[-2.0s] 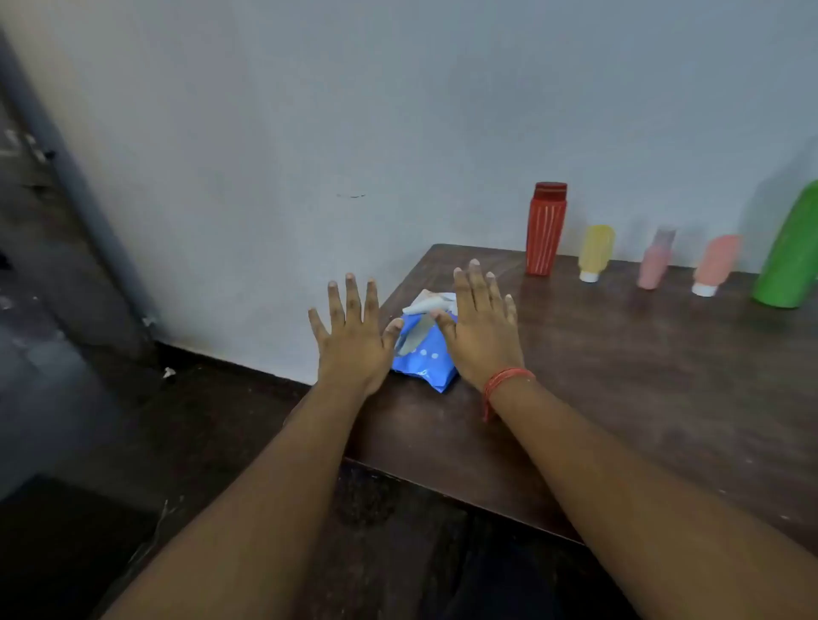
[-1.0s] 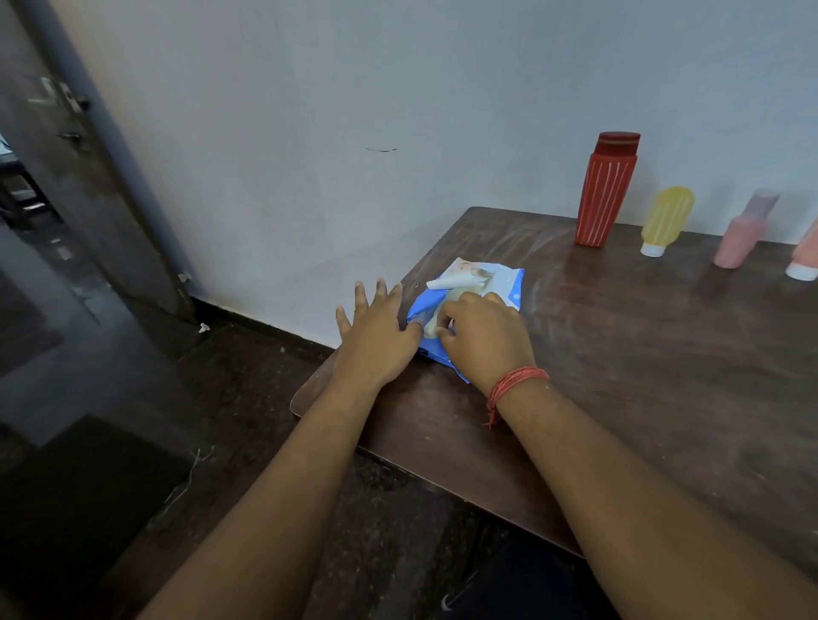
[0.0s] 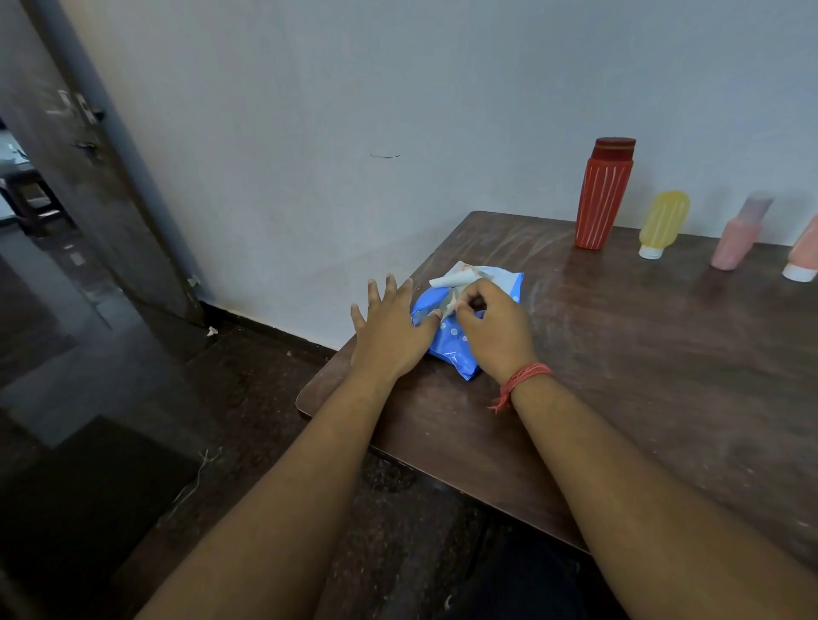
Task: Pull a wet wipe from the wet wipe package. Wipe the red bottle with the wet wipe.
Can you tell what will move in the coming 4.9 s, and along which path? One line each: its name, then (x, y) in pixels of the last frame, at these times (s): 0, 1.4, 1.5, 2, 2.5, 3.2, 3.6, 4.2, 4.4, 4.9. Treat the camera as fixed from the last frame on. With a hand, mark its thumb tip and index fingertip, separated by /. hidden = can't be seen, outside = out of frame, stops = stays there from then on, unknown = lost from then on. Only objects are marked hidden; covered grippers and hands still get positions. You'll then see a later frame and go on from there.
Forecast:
white wet wipe: (451, 303) (608, 297) (672, 300) (800, 347) (758, 328) (763, 324) (771, 342) (718, 277) (707, 276) (722, 264)
left hand: (434, 307)/(405, 276) (576, 303)/(561, 247) (653, 303)/(630, 252) (794, 336)/(792, 335) (734, 306)/(737, 296) (734, 301)/(742, 282) (736, 295)/(747, 282) (646, 265)/(624, 245) (631, 257)/(594, 234) (622, 228)/(579, 205)
right hand: (464, 306)/(461, 310) (643, 264)/(650, 242) (700, 264)/(704, 243) outside (792, 320)/outside (787, 326)/(801, 296) (806, 306)/(810, 303) (736, 284)/(731, 255) (709, 299)/(720, 258) (721, 295)/(736, 244)

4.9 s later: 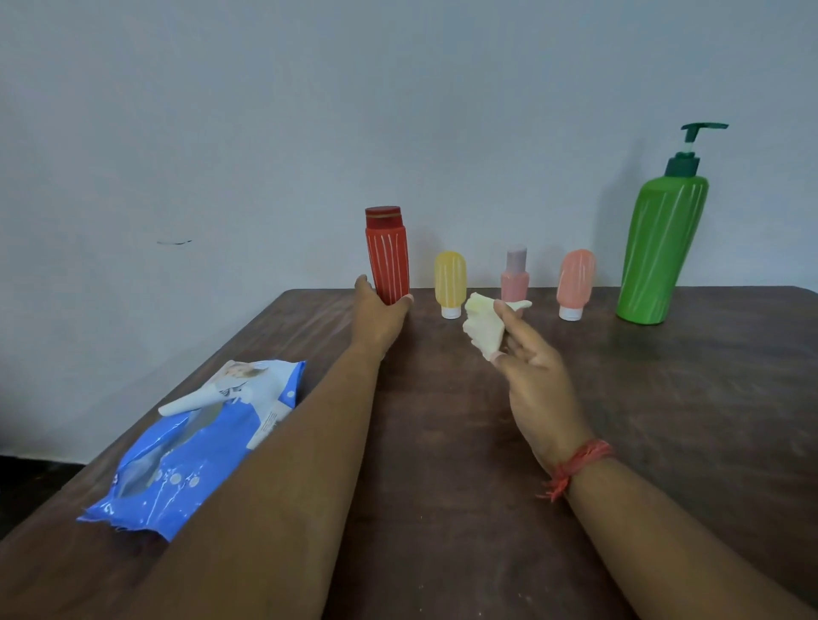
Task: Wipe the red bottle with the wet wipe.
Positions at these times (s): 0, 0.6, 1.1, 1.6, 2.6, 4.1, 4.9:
white wet wipe: (486, 322) (481, 323) (566, 349) (542, 305) (546, 357) (520, 319) (559, 308)
red bottle: (387, 258) (383, 265) (473, 342) (502, 366) (511, 365) (522, 382) (531, 376)
left hand: (411, 293)/(371, 274) (412, 295)/(378, 283) (492, 405)/(462, 353) (496, 360)/(500, 360) (475, 354)/(504, 359) (497, 364)/(515, 370) (499, 366)/(515, 370)
right hand: (493, 354)/(492, 300) (489, 350)/(487, 301) (571, 334)/(573, 318) (545, 334)/(532, 316) (550, 349)/(560, 347) (551, 342)/(530, 315) (588, 326)/(571, 301)

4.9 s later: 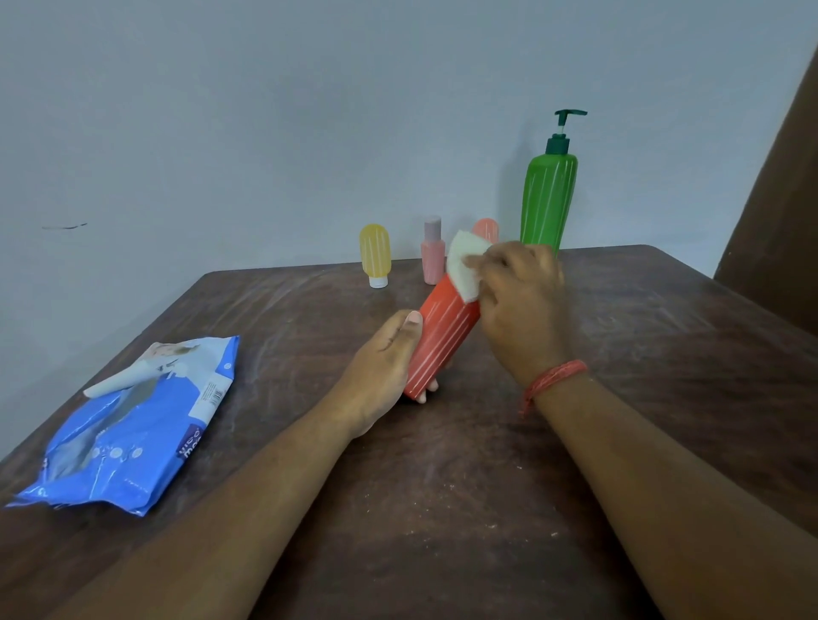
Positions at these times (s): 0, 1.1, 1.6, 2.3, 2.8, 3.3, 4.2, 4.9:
white wet wipe: (465, 263) (495, 273) (485, 271) (489, 272) (490, 273) (460, 280) (459, 285) (470, 290)
left hand: (420, 314)/(434, 319) (422, 317)/(438, 325) (425, 318)/(442, 328) (413, 315)/(432, 321) (414, 313)/(433, 320) (428, 318)/(443, 323) (413, 307)/(427, 310) (405, 305)/(423, 309)
right hand: (487, 276)/(475, 257) (498, 270)/(502, 267) (492, 276)/(485, 255) (488, 277)/(496, 287) (489, 277)/(497, 276) (482, 281)/(461, 267) (477, 298)/(458, 283) (478, 287)/(472, 285)

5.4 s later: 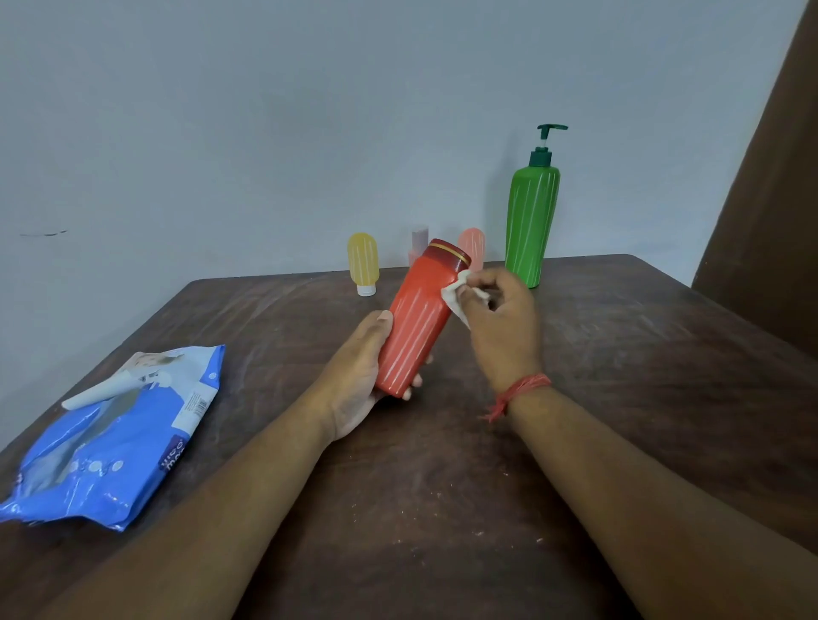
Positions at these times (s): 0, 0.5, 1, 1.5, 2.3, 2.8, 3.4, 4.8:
white wet wipe: (458, 297) (452, 298) (433, 324) (438, 322) (421, 295) (418, 302) (409, 317) (438, 299)
red bottle: (419, 317) (418, 315) (412, 314) (415, 316) (421, 325) (424, 337) (426, 322) (426, 320)
right hand: (459, 287)/(463, 283) (458, 287)/(460, 287) (439, 306)/(443, 306) (445, 304)/(451, 304) (438, 309)/(422, 287) (429, 324)/(416, 306) (425, 332)/(409, 317) (452, 310)/(446, 304)

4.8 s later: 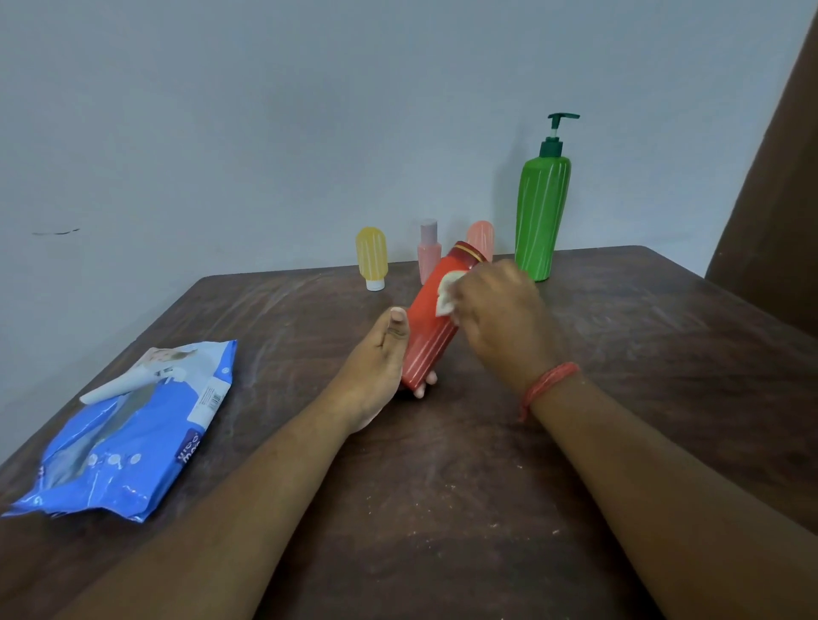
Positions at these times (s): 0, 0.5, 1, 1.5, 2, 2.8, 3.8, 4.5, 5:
white wet wipe: (449, 293) (439, 316) (447, 314) (453, 300) (454, 302) (424, 329) (448, 304) (457, 304) (410, 291)
red bottle: (437, 313) (425, 308) (426, 303) (429, 306) (427, 306) (422, 301) (429, 309) (431, 311) (422, 304)
left hand: (412, 304)/(431, 318) (386, 300)/(418, 313) (387, 299)/(418, 311) (392, 301)/(420, 309) (394, 300)/(417, 306) (388, 299)/(417, 310) (390, 303)/(418, 314) (397, 305)/(424, 314) (360, 293)/(418, 311)
right hand: (463, 303)/(457, 297) (444, 306)/(446, 306) (452, 305)/(449, 308) (458, 294)/(465, 295) (459, 292)/(466, 291) (424, 312)/(443, 314) (450, 294)/(464, 305) (454, 294)/(463, 297) (427, 346)/(412, 296)

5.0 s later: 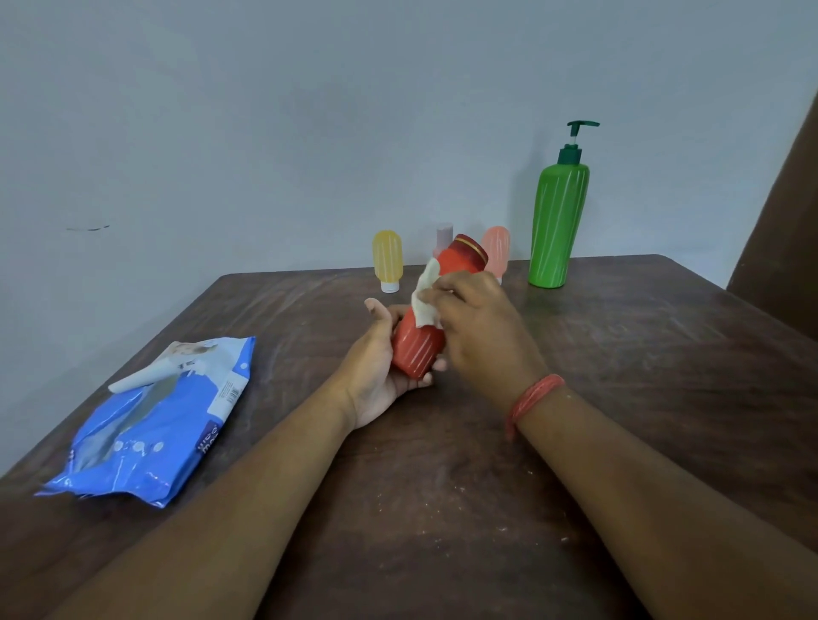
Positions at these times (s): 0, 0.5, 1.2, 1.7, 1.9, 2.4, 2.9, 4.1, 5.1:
white wet wipe: (426, 294) (409, 310) (390, 338) (389, 337) (399, 328) (412, 331) (429, 335) (500, 303) (478, 302)
red bottle: (437, 307) (432, 303) (421, 299) (410, 294) (404, 292) (401, 291) (413, 295) (453, 319) (438, 314)
left hand: (377, 294)/(432, 314) (360, 292)/(430, 306) (347, 291)/(428, 306) (357, 295)/(420, 310) (357, 296)/(413, 310) (362, 296)/(406, 308) (378, 295)/(418, 308) (419, 306)/(439, 316) (404, 302)/(433, 313)
right hand: (441, 349)/(427, 299) (433, 342)/(406, 310) (415, 357)/(397, 351) (414, 355)/(397, 348) (415, 356)/(402, 344) (416, 331)/(418, 330) (429, 318)/(434, 327) (496, 277)/(494, 294) (474, 294)/(479, 290)

